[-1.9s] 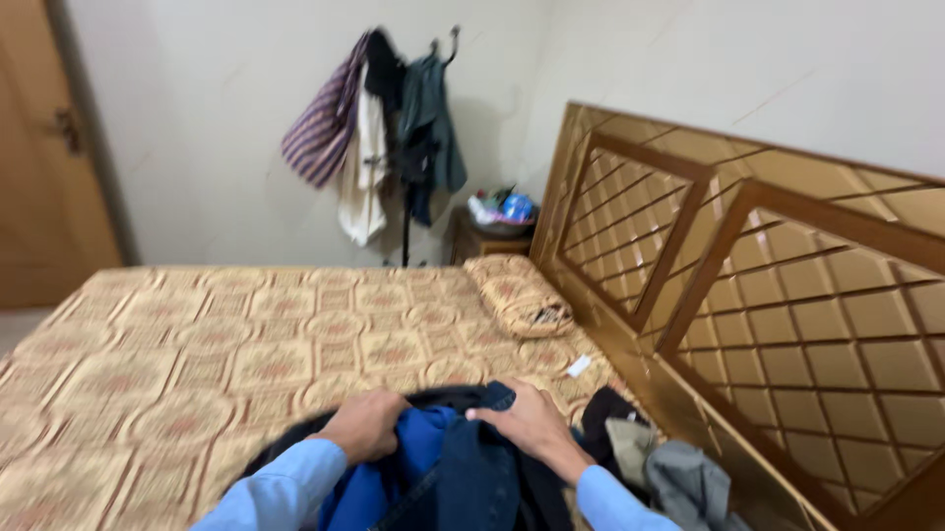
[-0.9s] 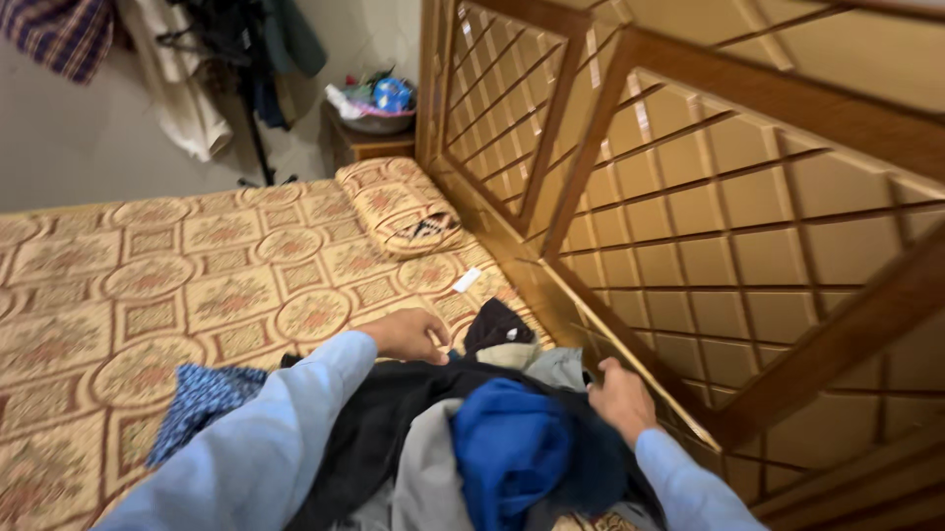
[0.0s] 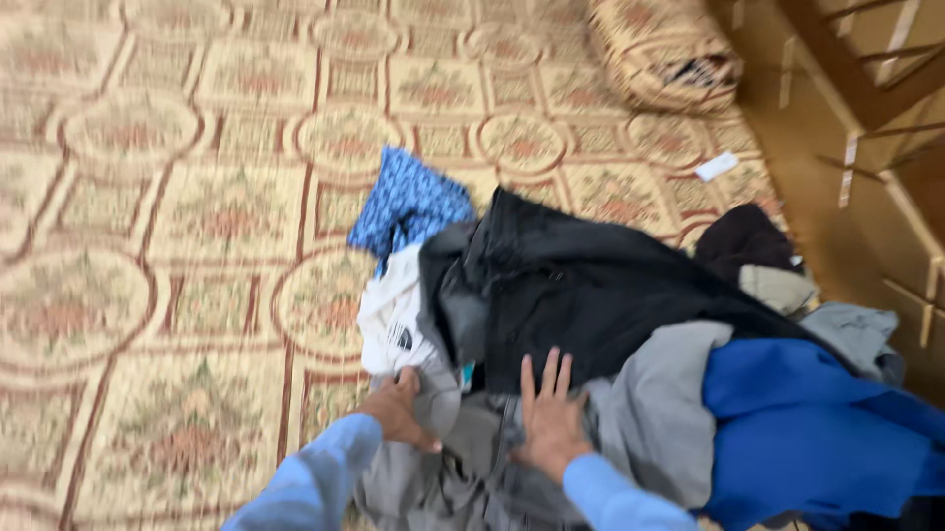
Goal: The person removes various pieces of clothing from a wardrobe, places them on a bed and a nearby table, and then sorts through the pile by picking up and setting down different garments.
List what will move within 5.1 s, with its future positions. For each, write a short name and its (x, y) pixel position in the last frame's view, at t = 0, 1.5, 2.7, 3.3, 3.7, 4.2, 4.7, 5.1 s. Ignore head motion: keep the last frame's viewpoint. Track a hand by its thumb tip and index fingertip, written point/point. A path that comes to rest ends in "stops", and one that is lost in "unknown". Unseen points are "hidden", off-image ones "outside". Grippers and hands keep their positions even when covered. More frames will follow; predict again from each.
black trousers: (591, 295) outside (905, 274) stops
light gray trousers: (657, 413) (832, 334) (786, 303) stops
medium gray garment: (465, 469) outside hidden outside stops
dark gray trousers: (452, 292) (452, 292) (584, 328) (592, 345) (713, 334) outside (915, 375) (915, 375)
left hand: (436, 451)/(414, 382) outside/(923, 311) (447, 284)/(408, 272) (447, 308)/(450, 295) (646, 257)/(645, 264) (878, 291)/(864, 284) (440, 308)/(445, 280) (441, 348)/(429, 276)
right hand: (508, 460)/(529, 355) outside (500, 368)/(507, 306) (528, 387)/(532, 350) (840, 341)/(831, 299) outside (596, 379)/(609, 352) (534, 378)/(521, 327)

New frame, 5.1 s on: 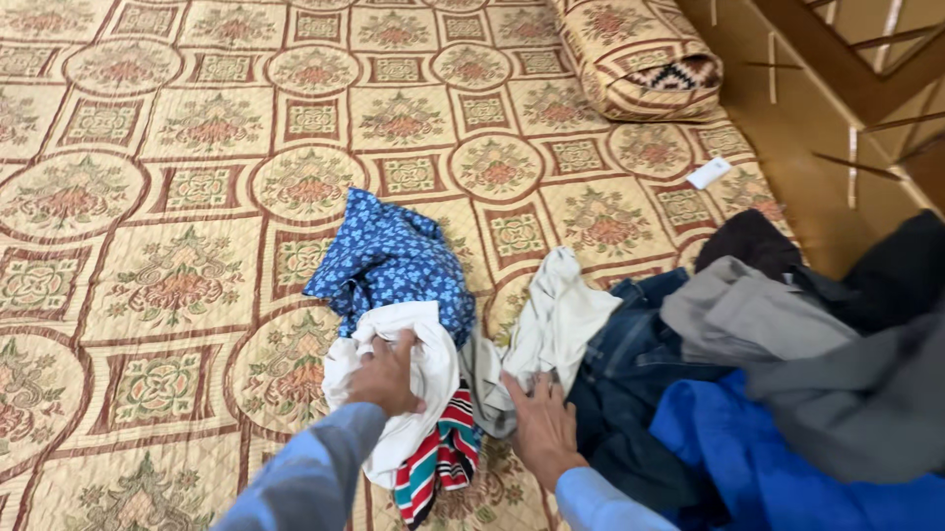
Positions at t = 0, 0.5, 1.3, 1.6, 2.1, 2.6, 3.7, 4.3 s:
white shirt with black logo: (391, 376) (388, 413) hidden hidden hidden hidden outside outside
off-white garment: (546, 336) (527, 377) outside outside outside outside stops
left hand: (425, 411)/(409, 333) (375, 397)/(381, 366) unknown
right hand: (525, 434)/(508, 379) (501, 406)/(526, 395) unknown

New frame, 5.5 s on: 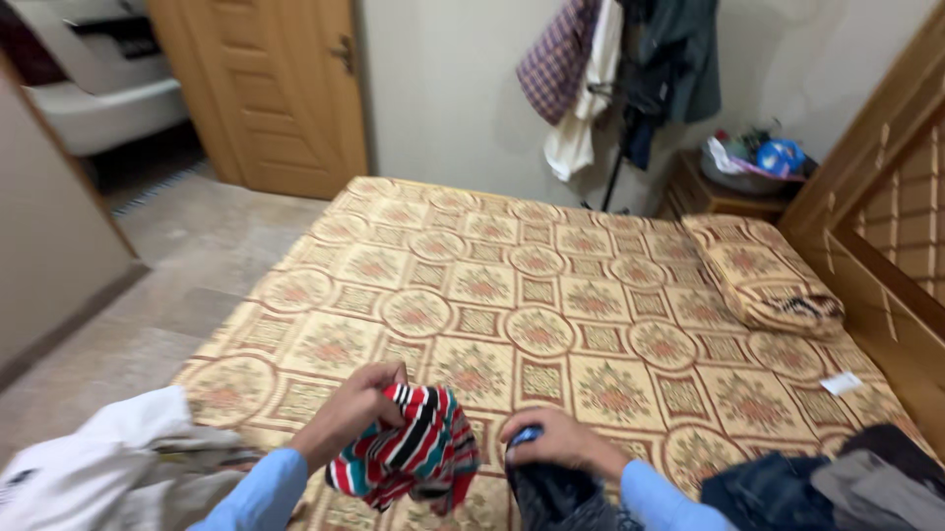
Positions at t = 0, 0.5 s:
red, teal and white striped garment: (406, 447) (302, 392)
blue floral garment: (561, 494) (385, 440)
left hand: (397, 420)/(388, 402) (174, 500)/(179, 462)
right hand: (512, 459)/(504, 442) (395, 359)/(387, 333)

